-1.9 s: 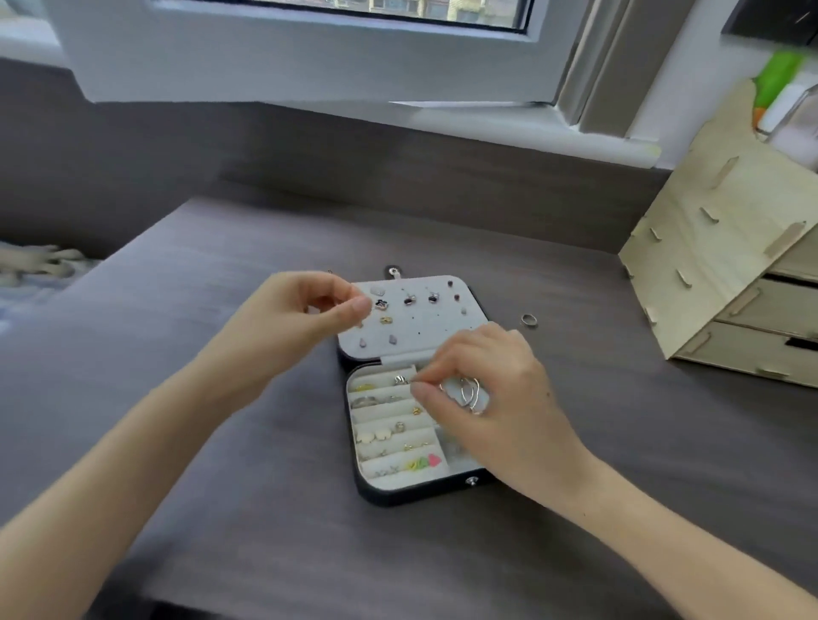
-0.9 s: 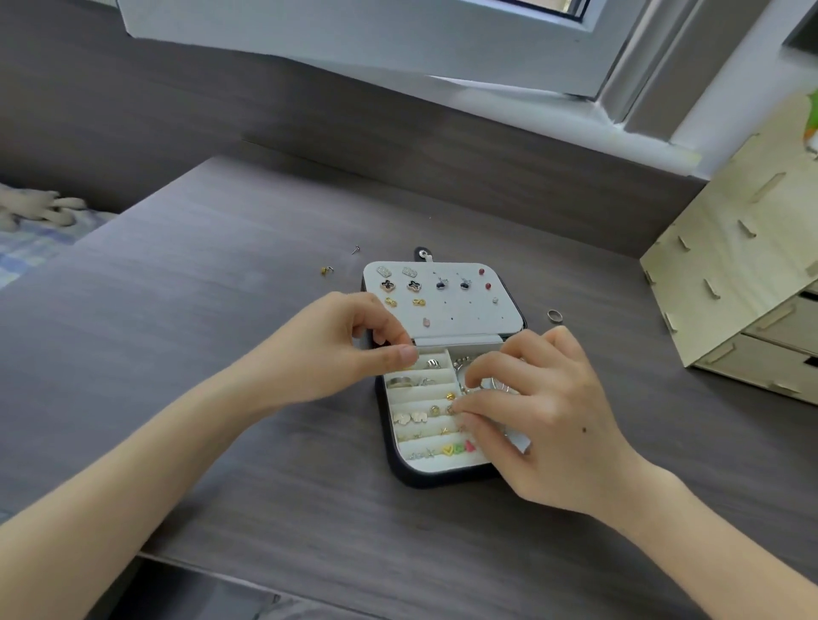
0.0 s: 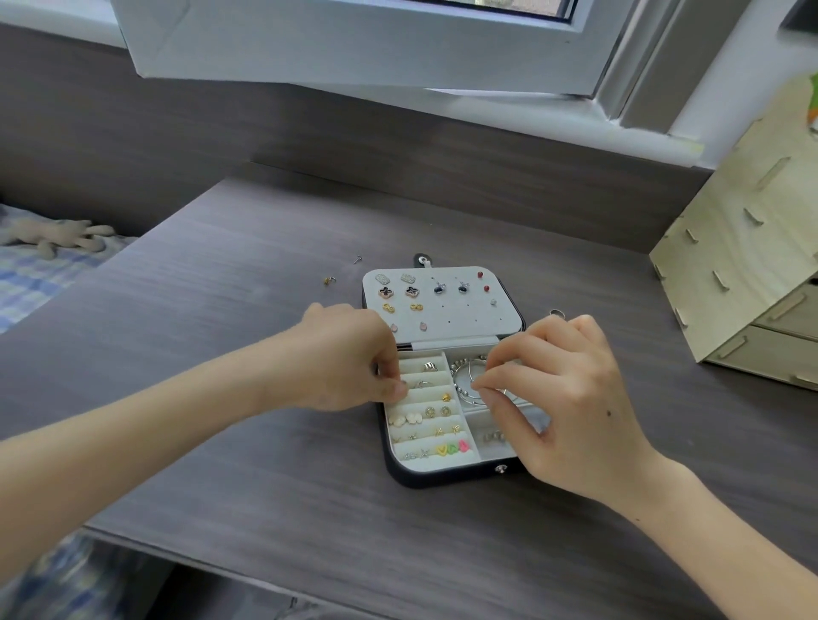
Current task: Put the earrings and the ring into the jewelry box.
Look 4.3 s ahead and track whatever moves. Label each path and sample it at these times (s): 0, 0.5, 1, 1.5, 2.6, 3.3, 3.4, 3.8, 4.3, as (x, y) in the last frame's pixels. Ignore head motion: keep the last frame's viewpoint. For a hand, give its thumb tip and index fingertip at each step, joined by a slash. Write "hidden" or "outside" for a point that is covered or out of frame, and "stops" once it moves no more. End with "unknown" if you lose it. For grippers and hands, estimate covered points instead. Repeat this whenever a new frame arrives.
silver ring: (557, 313) (557, 313) (557, 313) (557, 313) (557, 313) (557, 313) (557, 313) (557, 313) (531, 324)
small gold earring: (329, 281) (329, 281) (328, 274) (328, 268) (351, 327) (434, 394) (437, 396) (437, 404) (433, 392)
small silver earring: (358, 260) (358, 260) (358, 260) (358, 257) (400, 397) stops
left hand: (414, 378)/(399, 378) (407, 353)/(386, 356) (339, 275)/(334, 275) (335, 263)/(326, 272) (386, 327)/(361, 346) (457, 383)/(434, 375) (458, 385)/(436, 374) (452, 400)/(428, 348) (430, 315)/(392, 315)
right hand: (484, 378)/(486, 386) (461, 341)/(465, 356) (366, 241)/(359, 237) (357, 245)/(360, 252) (407, 370)/(422, 396) (501, 367)/(492, 377) (507, 367)/(499, 376) (530, 357)/(520, 367) (557, 311)/(559, 311)

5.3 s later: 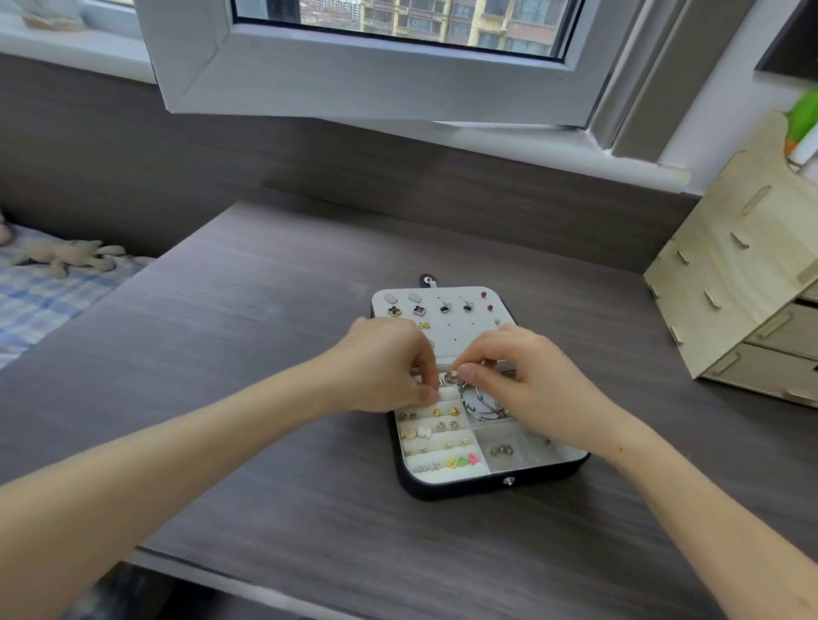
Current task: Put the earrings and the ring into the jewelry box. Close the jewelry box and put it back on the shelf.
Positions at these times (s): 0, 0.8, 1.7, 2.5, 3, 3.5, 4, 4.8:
black jewelry box: (463, 390) (463, 390) (461, 389) (475, 361) (478, 363) (473, 389) stops
silver ring: (451, 377) (443, 391) (474, 370) (474, 370) (474, 370) hidden hidden hidden
left hand: (446, 386)/(439, 386) (441, 390)/(433, 387) (382, 281)/(369, 304) (429, 228)/(439, 223) (428, 233)/(440, 219) (404, 363)/(420, 333) (411, 440)/(431, 389) (415, 430)/(427, 393)
right hand: (453, 367)/(444, 379) (439, 381)/(433, 383) (527, 317)/(507, 324) (505, 226)/(502, 243) (501, 235)/(505, 254) (491, 363)/(509, 372) (504, 438)/(491, 432) (448, 457)/(443, 372)

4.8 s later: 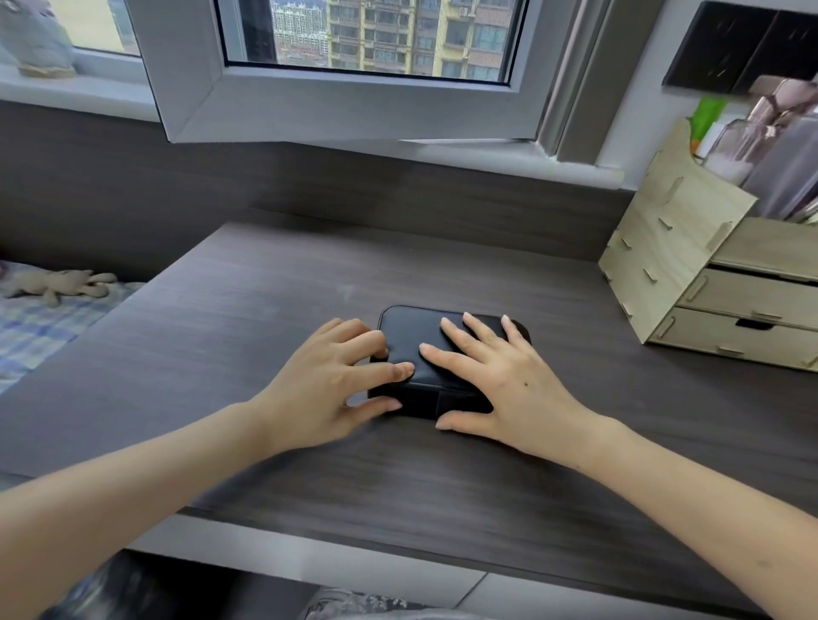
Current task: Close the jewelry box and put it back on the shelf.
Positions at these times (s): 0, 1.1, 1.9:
black jewelry box: (447, 363) (511, 281) outside
left hand: (403, 392)/(411, 361) (453, 319)/(454, 246) outside
right hand: (433, 414)/(424, 347) (538, 337)/(568, 253) outside

